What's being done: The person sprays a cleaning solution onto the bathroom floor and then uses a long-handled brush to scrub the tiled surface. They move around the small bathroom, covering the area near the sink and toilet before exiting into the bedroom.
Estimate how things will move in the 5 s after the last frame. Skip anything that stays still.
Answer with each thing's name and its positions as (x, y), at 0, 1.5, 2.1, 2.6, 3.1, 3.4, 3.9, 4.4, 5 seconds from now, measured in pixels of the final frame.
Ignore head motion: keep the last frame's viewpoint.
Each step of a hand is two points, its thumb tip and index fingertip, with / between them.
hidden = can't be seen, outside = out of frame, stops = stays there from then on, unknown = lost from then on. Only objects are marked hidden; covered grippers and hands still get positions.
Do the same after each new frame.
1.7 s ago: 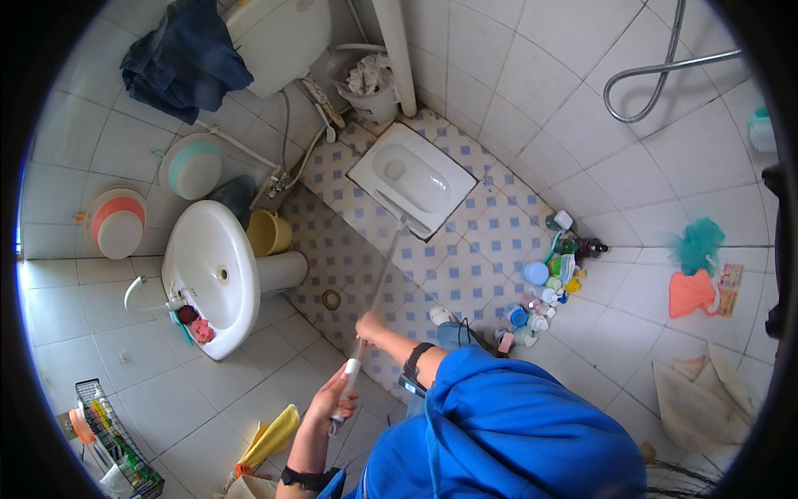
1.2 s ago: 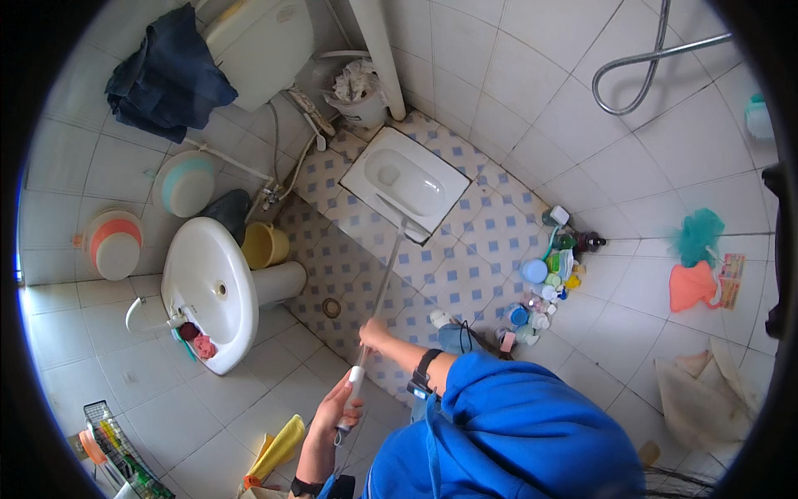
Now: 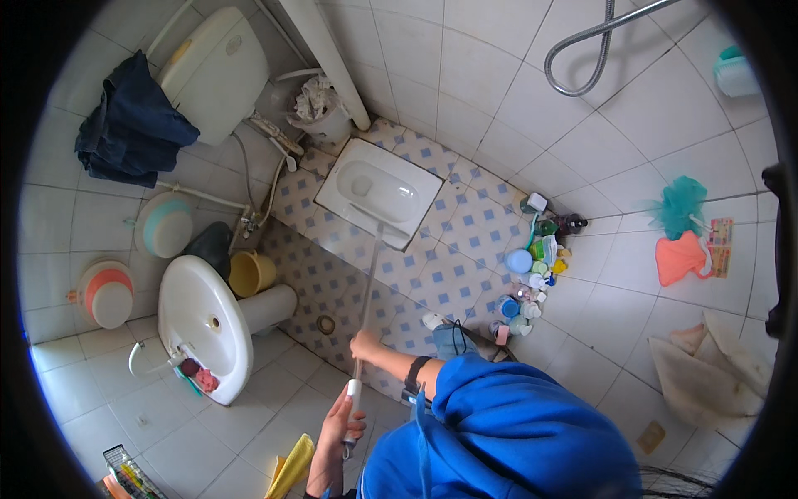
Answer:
long-handled floor brush with white grip: (369, 293) (369, 302) (398, 230) (378, 272) (466, 275) (430, 347) (421, 446) (473, 429) (487, 442)
left hand: (348, 398)/(350, 386) (348, 410)/(350, 398) (377, 303)/(383, 298) (359, 366)/(363, 353) (447, 357)/(447, 345) (421, 441)/(420, 426) outside/(435, 492) (494, 488)/(487, 478) (516, 484)/(503, 473)
right hand: (351, 349)/(359, 350) (351, 352)/(354, 364) (383, 270)/(386, 274) (362, 309)/(363, 321) (452, 299)/(454, 308) (422, 380)/(426, 385) (428, 451)/(431, 453) (481, 437)/(488, 439) (493, 436)/(508, 438)

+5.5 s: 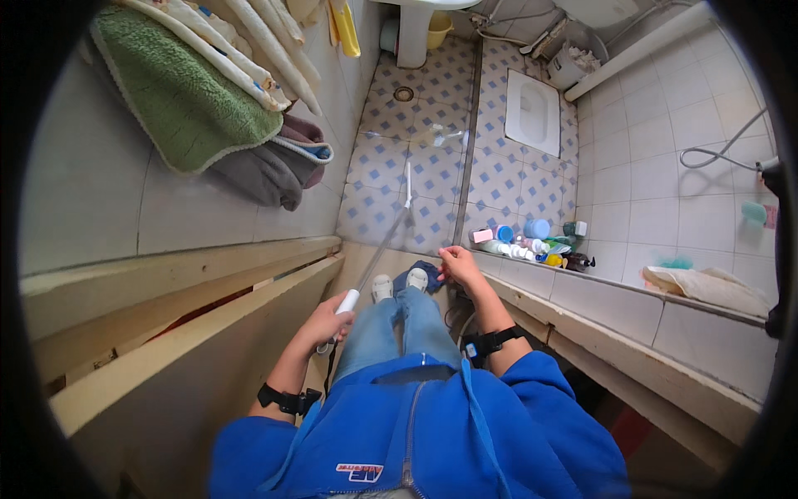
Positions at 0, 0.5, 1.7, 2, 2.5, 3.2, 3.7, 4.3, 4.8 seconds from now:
long-handled floor brush with white grip: (380, 249) (357, 257) (383, 264) (390, 274) (398, 274) (386, 256) (387, 261) (388, 308) (388, 327)
left hand: (352, 317)/(353, 293) (330, 316)/(332, 296) (348, 305)/(353, 293) (365, 316)/(369, 305) (376, 317)/(378, 307) (361, 317)/(357, 292) (357, 320)/(353, 292) (364, 357)/(363, 339) (365, 377)/(363, 358)
right hand: (439, 249)/(439, 255) (469, 302)/(470, 301) (580, 368)/(629, 386) (571, 356)/(624, 379) stops

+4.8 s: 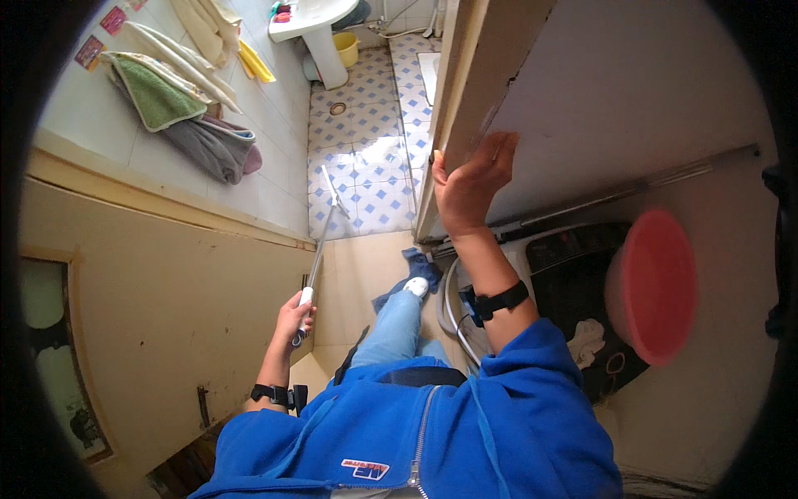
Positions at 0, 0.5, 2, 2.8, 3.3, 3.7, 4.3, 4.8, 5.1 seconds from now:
long-handled floor brush with white grip: (319, 249) (324, 253) (315, 226) (311, 194) (337, 188) (356, 195) (310, 181) (327, 194) (291, 186)
left hand: (309, 304)/(307, 289) (312, 309)/(311, 293) (299, 275)/(301, 263) (298, 241)/(301, 231) (313, 236)/(319, 229) (316, 229)/(321, 224) (273, 212)/(276, 209) (278, 229)/(281, 225) (264, 218)/(264, 210)
right hand: (438, 157)/(498, 133) (439, 156)/(497, 138) (449, 160)/(504, 138) (457, 160)/(497, 136) (346, 209)/(355, 222) (345, 229)/(342, 231) (300, 219)/(298, 219) (311, 234)/(308, 238) (286, 220)/(285, 227)

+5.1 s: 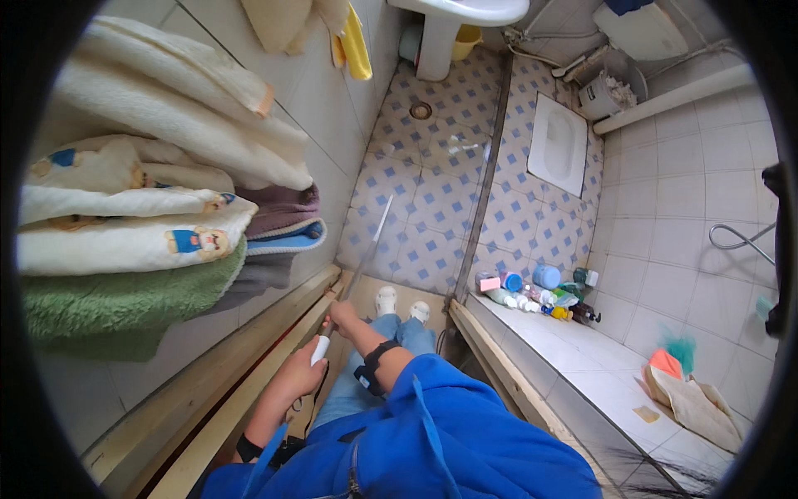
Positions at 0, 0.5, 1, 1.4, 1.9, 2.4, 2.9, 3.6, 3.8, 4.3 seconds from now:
long-handled floor brush with white grip: (353, 278) (438, 253) (393, 227) (437, 225) (386, 225) (427, 267) (387, 309) (433, 264) (433, 258) (428, 232)
left hand: (323, 361)/(318, 334) (397, 298)/(402, 288) (362, 291)/(363, 272) (401, 266)/(409, 260) (360, 293)/(371, 284) (301, 377)/(307, 361) (301, 385)/(305, 371) (303, 383)/(305, 368) (301, 389)/(302, 376) (310, 382)/(308, 372)
right hand: (331, 302)/(327, 308) (408, 273)/(403, 275) (372, 244)/(367, 244) (412, 242)/(407, 242) (374, 242)/(376, 247) (481, 296)/(471, 278) (423, 340)/(421, 343) (505, 277)/(483, 265) (508, 255)/(488, 250) (473, 214)/(456, 217)

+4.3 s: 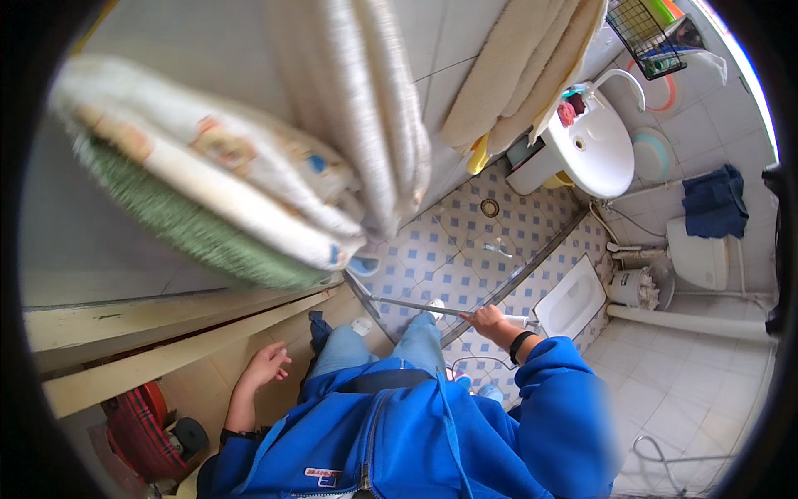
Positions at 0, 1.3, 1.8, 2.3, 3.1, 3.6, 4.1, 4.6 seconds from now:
long-handled floor brush with white grip: (434, 309) (512, 248) (497, 254) (543, 235) (515, 284) (545, 280) (516, 308) (515, 284)
left hand: (283, 352)/(283, 343) (338, 353)/(332, 344) (338, 358)/(330, 349) (337, 367)/(328, 356) (347, 336)/(337, 324) (418, 289)/(411, 274) (540, 302)/(524, 314) (489, 286)/(484, 282)
right hand: (474, 320)/(460, 313) (569, 259)/(552, 253) (553, 260)/(537, 256) (590, 252)/(578, 243) (556, 301)/(542, 294) (585, 309)/(571, 298) (510, 305)/(503, 309) (472, 272)/(463, 271)

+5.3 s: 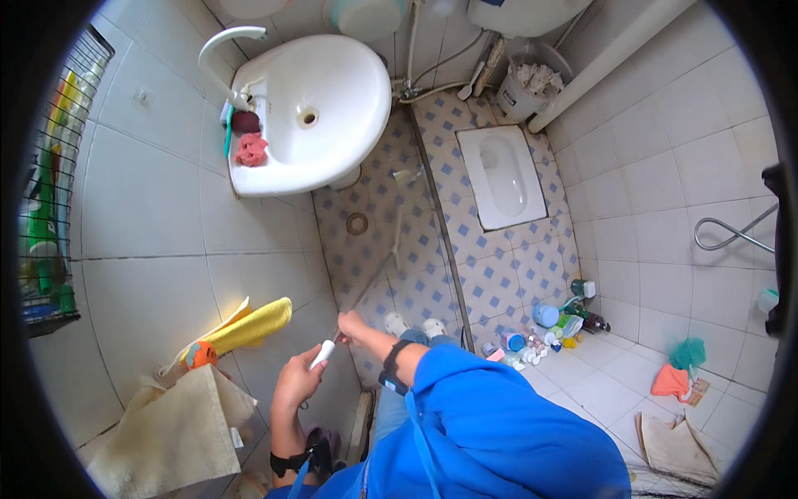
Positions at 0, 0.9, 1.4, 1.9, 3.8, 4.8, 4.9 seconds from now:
long-handled floor brush with white grip: (367, 289) (406, 188) (385, 177) (381, 171) (398, 259) (366, 289) (353, 294)
left hand: (323, 366)/(319, 352) (359, 237)/(358, 233) (350, 228)/(345, 224) (341, 214)/(346, 214) (367, 336)/(367, 325) (328, 357)/(327, 345) (316, 359)/(315, 346)
right hand: (339, 314)/(338, 325) (372, 218)/(368, 231) (358, 202)/(355, 220) (349, 216)/(348, 221) (373, 306)/(374, 316) (345, 320)/(344, 328) (334, 323)/(332, 331)

